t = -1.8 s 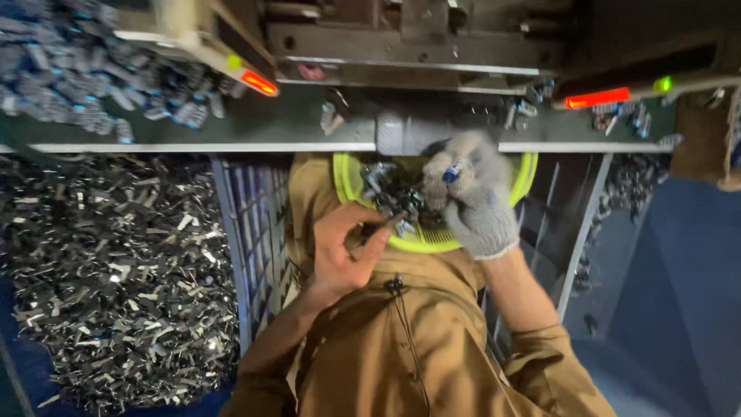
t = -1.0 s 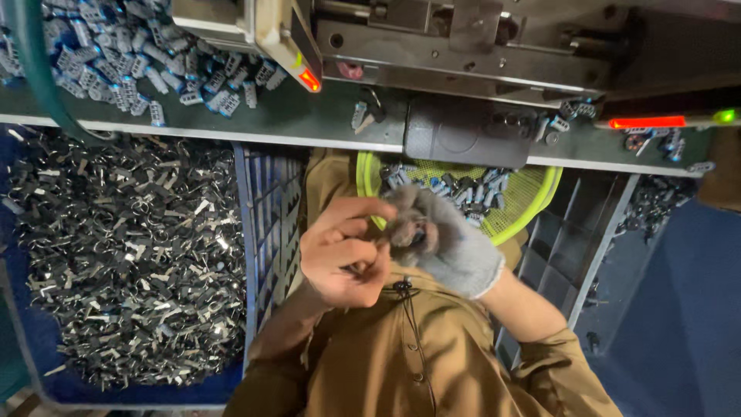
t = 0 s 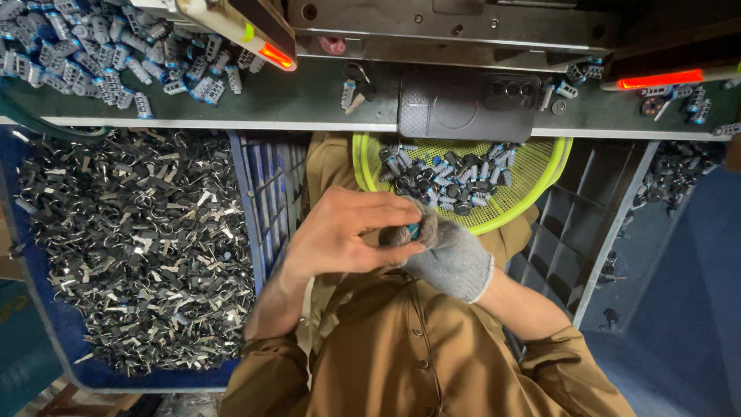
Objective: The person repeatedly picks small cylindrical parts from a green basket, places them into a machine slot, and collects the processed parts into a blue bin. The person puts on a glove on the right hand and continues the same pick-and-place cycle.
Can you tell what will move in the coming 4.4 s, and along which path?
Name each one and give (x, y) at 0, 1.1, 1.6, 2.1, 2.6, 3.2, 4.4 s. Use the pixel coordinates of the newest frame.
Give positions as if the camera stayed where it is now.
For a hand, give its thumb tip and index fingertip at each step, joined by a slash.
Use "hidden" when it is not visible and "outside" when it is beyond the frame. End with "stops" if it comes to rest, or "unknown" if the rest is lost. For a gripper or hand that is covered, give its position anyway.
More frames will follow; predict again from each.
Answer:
grey and blue lock cylinder: (413, 231) hidden hidden outside outside hidden hidden
black-headed key: (373, 236) (340, 210) (329, 220) hidden hidden hidden hidden
left hand: (415, 246)/(416, 216) (376, 222)/(374, 177) (327, 198)/(329, 188) (391, 204)/(389, 199) (477, 271)/(483, 258) (490, 281)/(513, 256) (445, 262)/(456, 251)
right hand: (400, 254)/(396, 241) (433, 181)/(443, 152) outside (509, 71)/(519, 61) (540, 189)/(557, 169) (697, 364)/(732, 242) (544, 228)/(593, 196)

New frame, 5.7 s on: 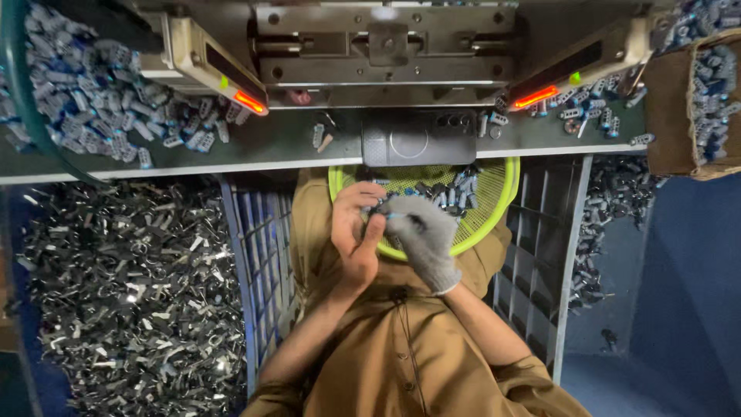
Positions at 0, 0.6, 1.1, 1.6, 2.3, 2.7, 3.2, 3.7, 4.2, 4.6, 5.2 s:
grey and blue lock cylinder: (390, 215) (410, 216) (404, 225) (430, 182) (389, 47) (389, 47) (389, 47) hidden hidden hidden hidden
grey and blue lock cylinder: hidden hidden hidden hidden hidden hidden hidden (412, 231) (430, 217) (417, 162) (390, 43)
black-headed key: hidden hidden hidden hidden hidden hidden hidden (388, 230) (387, 238) (376, 229) (359, 229)
left hand: (381, 216)/(374, 204) (397, 224)/(393, 217) (396, 229)/(392, 226) (214, 221)/(254, 217) (318, 227)/(340, 227) (376, 229)/(375, 221) (387, 190)/(389, 188) (402, 235)/(399, 230) (392, 237)/(387, 233) (380, 230)/(384, 229) (364, 226)/(367, 229)
right hand: (392, 215)/(393, 205) (413, 216)/(424, 204) (396, 228)/(405, 219) (425, 183)/(442, 170) (424, 95)/(409, 96) (400, 267)/(399, 249) (415, 221)/(420, 205) (417, 228)/(425, 218) (425, 211)/(431, 208) (434, 69)/(428, 66) (394, 217)/(384, 203)

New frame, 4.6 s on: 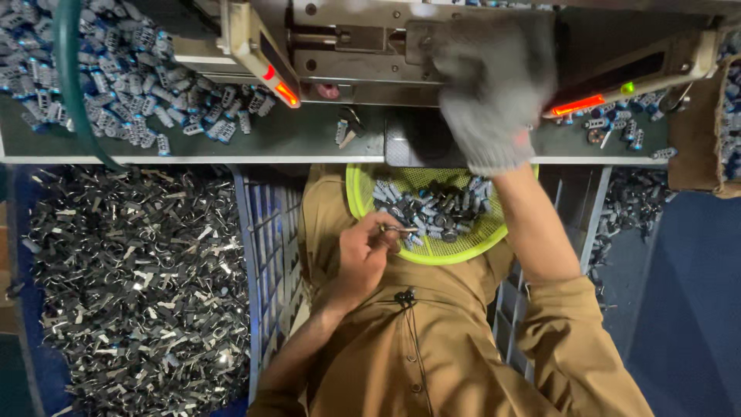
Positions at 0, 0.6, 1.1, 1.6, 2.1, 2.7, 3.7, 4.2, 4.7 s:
grey and blue lock cylinder: (440, 164) (428, 43) (428, 43) hidden hidden hidden hidden hidden hidden
grey and blue lock cylinder: hidden hidden (417, 221) (411, 228) (418, 162) (429, 53) hidden hidden hidden
grey and blue lock cylinder: hidden hidden hidden hidden hidden hidden (429, 234) (439, 195) hidden
black-headed key: (391, 229) (375, 228) (388, 224) (382, 232) hidden hidden hidden hidden hidden
bunch of black-headed keys: hidden hidden hidden hidden hidden hidden (419, 242) (388, 246) (382, 232)
left hand: (395, 231)/(399, 229) (380, 226)/(383, 229) (404, 228)/(401, 218) (394, 236)/(392, 228) (275, 241)/(302, 237) (391, 232)/(390, 224) (411, 241)/(421, 230) (388, 245)/(392, 235) (387, 235)/(387, 225)
right hand: (466, 71)/(463, 68) (414, 218)/(405, 204) (423, 225)/(434, 208) (409, 229)/(424, 214) (446, 47)/(430, 42) (435, 217)/(422, 199) (429, 238)/(435, 223) (436, 189)/(444, 181) (443, 35)/(432, 29)

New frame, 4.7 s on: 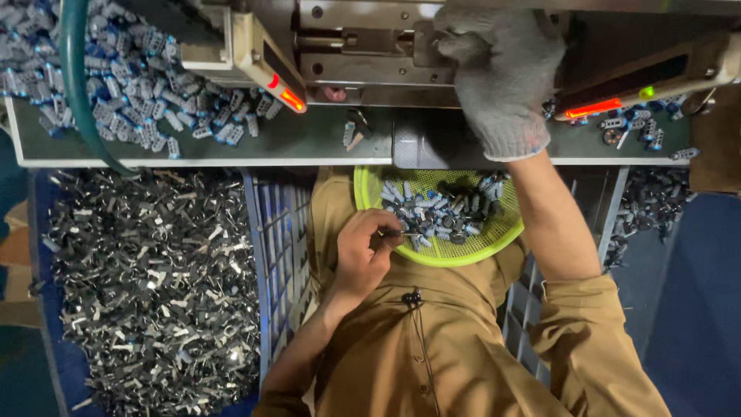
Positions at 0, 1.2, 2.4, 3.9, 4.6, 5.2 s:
grey and blue lock cylinder: hidden hidden hidden (438, 227) (455, 216) (449, 153)
bunch of black-headed keys: (390, 234) (404, 228) hidden (416, 228) (399, 237) (390, 254)
left hand: (396, 237)/(395, 227) (407, 229)/(410, 217) (401, 272)/(400, 248) (430, 235)/(427, 221) (402, 236)/(397, 229) (391, 243)/(400, 251)
right hand: (453, 34)/(441, 28) (432, 226)/(438, 205) (459, 70)/(444, 73) (444, 228)/(455, 218) (446, 223)/(455, 207) (444, 33)/(443, 35)

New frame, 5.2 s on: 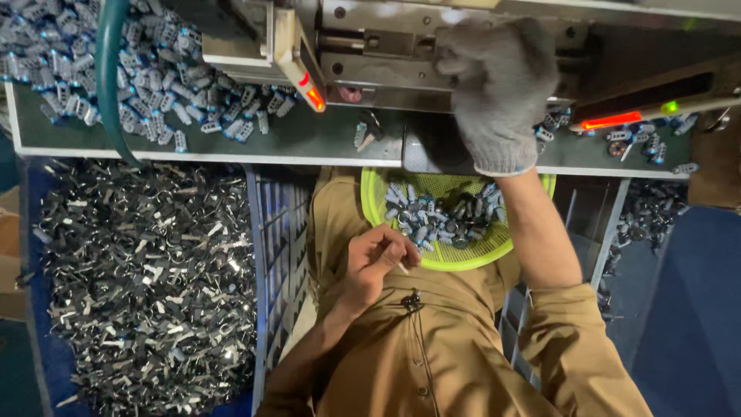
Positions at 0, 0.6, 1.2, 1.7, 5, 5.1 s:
grey and blue lock cylinder: (458, 158) (458, 52) (458, 52) hidden hidden hidden
grey and blue lock cylinder: hidden hidden (441, 227) (456, 211) hidden hidden
bunch of black-headed keys: (394, 257) (388, 241) (418, 228) hidden hidden hidden
left hand: (396, 246)/(403, 254) (390, 234)/(392, 237) (430, 232)/(427, 221) (249, 235)/(253, 228) unknown
right hand: (461, 41)/(462, 43) (432, 218)/(431, 208) (449, 229)/(459, 219) (457, 208)/(460, 202) (460, 242)/(461, 225) (464, 241)/(466, 225)

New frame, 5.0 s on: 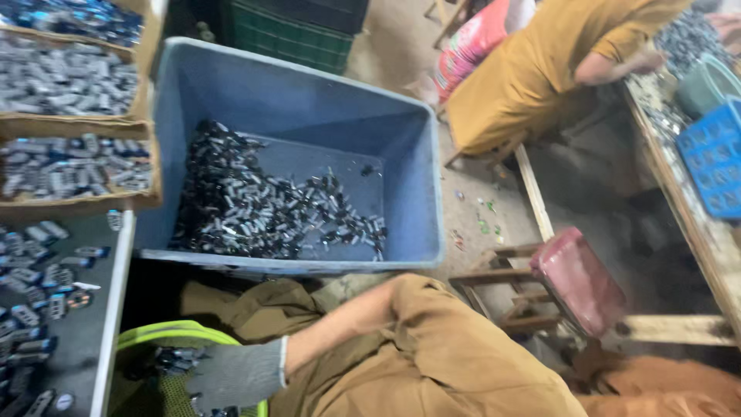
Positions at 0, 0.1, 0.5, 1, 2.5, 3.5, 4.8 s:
right hand: (219, 410)/(198, 414) (217, 408)/(195, 411) outside outside outside outside unknown

